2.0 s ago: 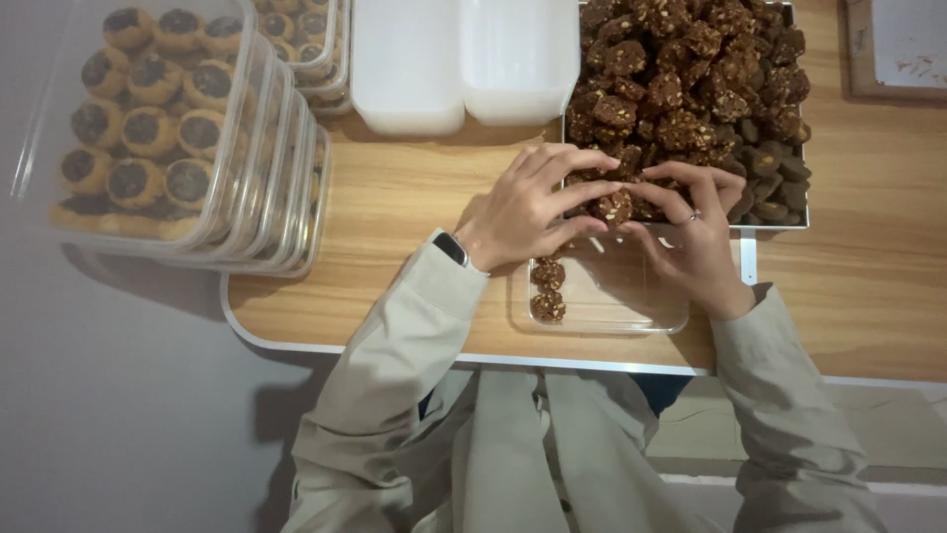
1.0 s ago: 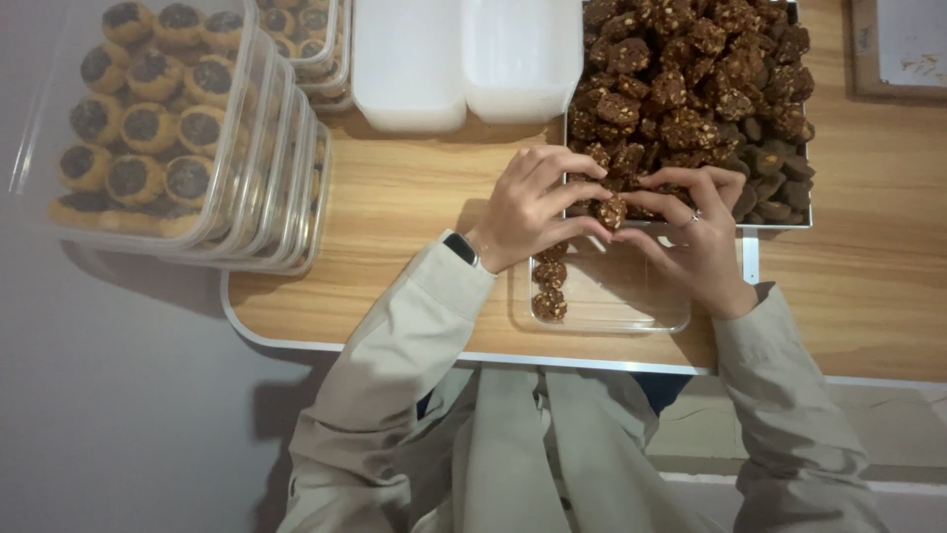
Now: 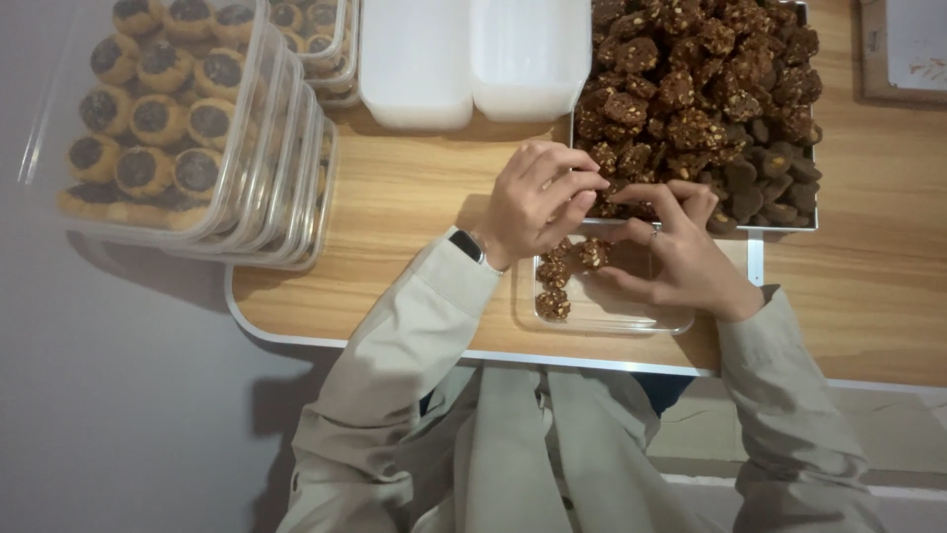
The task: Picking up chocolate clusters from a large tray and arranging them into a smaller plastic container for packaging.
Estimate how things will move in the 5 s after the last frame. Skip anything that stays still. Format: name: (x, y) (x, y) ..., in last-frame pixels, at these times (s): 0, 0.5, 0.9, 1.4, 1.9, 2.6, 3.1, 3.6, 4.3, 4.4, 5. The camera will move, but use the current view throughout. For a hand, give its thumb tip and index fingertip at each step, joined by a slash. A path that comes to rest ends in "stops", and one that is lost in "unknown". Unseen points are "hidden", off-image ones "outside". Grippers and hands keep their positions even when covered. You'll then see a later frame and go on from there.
left hand: (590, 197)/(602, 184) (593, 200)/(601, 189) (593, 200)/(603, 190) (594, 199)/(604, 191) (601, 198)/(600, 192) (597, 198)/(598, 192) (606, 187)/(615, 165) (603, 187)/(600, 156) (592, 183)/(599, 166) stops
right hand: (600, 268)/(610, 240) (593, 271)/(610, 243) (597, 264)/(605, 235) (598, 264)/(609, 240) (609, 251)/(621, 222) (623, 230)/(634, 205) (708, 173)/(708, 175) (682, 230)/(678, 195) (688, 189)/(700, 183) (682, 192)/(697, 180) (651, 217)/(656, 196)

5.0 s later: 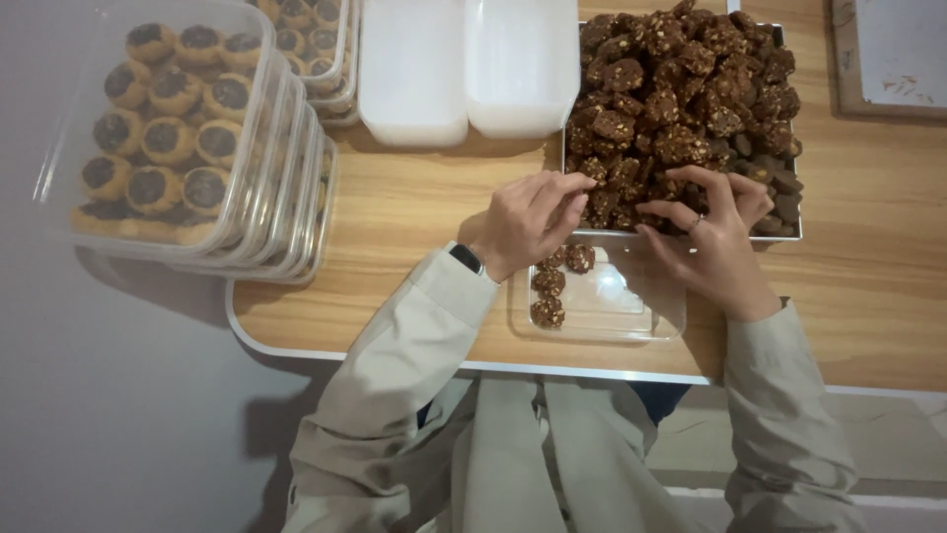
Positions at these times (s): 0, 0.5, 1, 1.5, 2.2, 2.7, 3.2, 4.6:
nutty chocolate cluster: (626, 216) (626, 216) (626, 216) (620, 222) (604, 224) (607, 221) (612, 219) (623, 222)
left hand: (584, 199)/(591, 186) (582, 198)/(589, 188) (586, 201)/(593, 186) (619, 249)/(623, 203) (605, 240)/(606, 204) (611, 237)/(610, 202) (611, 236)/(603, 197) (612, 231)/(613, 204)
right hand: (641, 229)/(645, 208) (638, 208)/(648, 212) (656, 210)/(654, 204) (640, 231)/(644, 227) (614, 237)/(631, 210) (618, 234)/(624, 213) (626, 229)/(632, 207) (624, 235)/(645, 211)

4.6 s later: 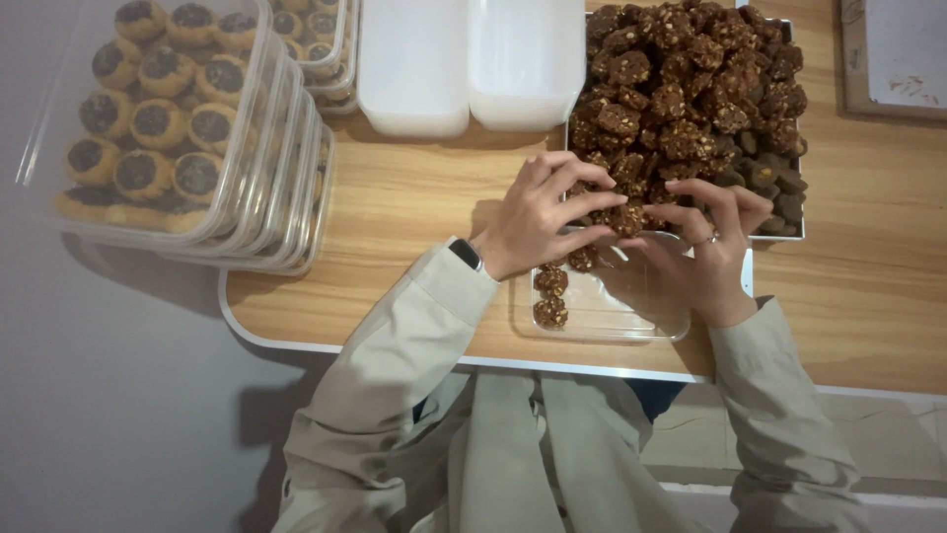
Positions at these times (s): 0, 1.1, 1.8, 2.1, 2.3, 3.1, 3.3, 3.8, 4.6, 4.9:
right hand: (628, 233)/(651, 209) (629, 235)/(656, 215) (633, 227)/(649, 207) (634, 226)/(645, 190) (633, 226)/(641, 189) (622, 231)/(646, 195) (622, 236)/(644, 204) (621, 235)/(640, 202) (629, 232)/(645, 222) (621, 247)/(641, 221)

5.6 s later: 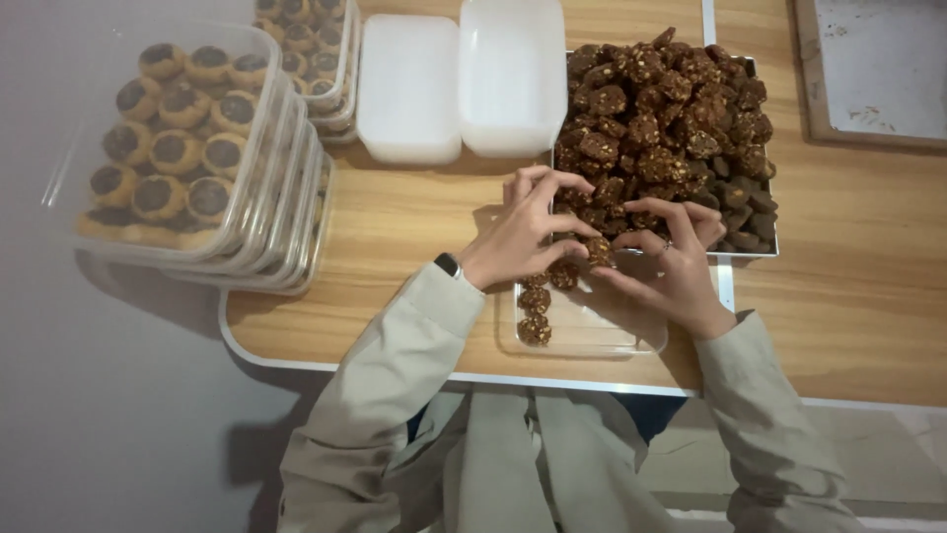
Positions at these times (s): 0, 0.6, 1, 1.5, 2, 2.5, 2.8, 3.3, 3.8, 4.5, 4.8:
nutty chocolate cluster: (598, 252) (597, 252) (599, 253) (605, 244) (604, 244) (644, 218) (627, 224) (593, 267) (574, 301) (568, 302) (563, 300)
left hand: (594, 255)/(589, 236) (591, 260)/(585, 237) (594, 261)/(592, 231) (595, 253)/(587, 235) (594, 251)/(584, 238) (594, 254)/(577, 244) (595, 246)/(572, 244) (577, 210)/(557, 224) stops
right hand: (599, 267)/(616, 244) (599, 266)/(615, 238) (598, 275)/(617, 238) (601, 264)/(621, 237) (602, 261)/(620, 237) (630, 234)/(660, 204) (622, 240)/(644, 209) (594, 281)/(602, 250) (579, 321)/(585, 290) (577, 316)/(590, 292) (574, 312)/(577, 288)

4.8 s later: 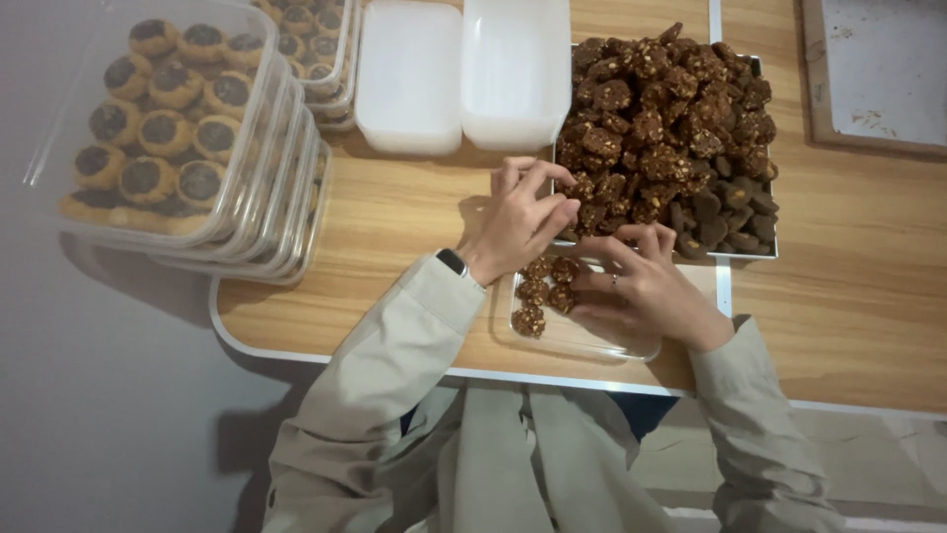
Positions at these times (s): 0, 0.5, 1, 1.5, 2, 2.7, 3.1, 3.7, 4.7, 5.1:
nutty chocolate cluster: hidden hidden (582, 187) (582, 187) (582, 187) (593, 206) (601, 218) (632, 216) (620, 230) (614, 228)
left hand: (578, 206)/(559, 222) (576, 201)/(567, 207) (579, 204)/(583, 178) (578, 204)/(579, 168) (583, 214)/(572, 176) (597, 226)/(586, 197) (602, 244)/(607, 199) (587, 219)/(591, 193) (606, 239)/(597, 228) (596, 238)/(591, 228)
right hand: (572, 310)/(575, 286) (590, 287)/(603, 260) (683, 201)/(711, 166) (665, 208)/(680, 180) (658, 208)/(666, 185) (624, 228)/(636, 198) (611, 247)/(615, 209) (624, 228)/(648, 193) (610, 242)/(636, 212) (610, 241)/(626, 211)

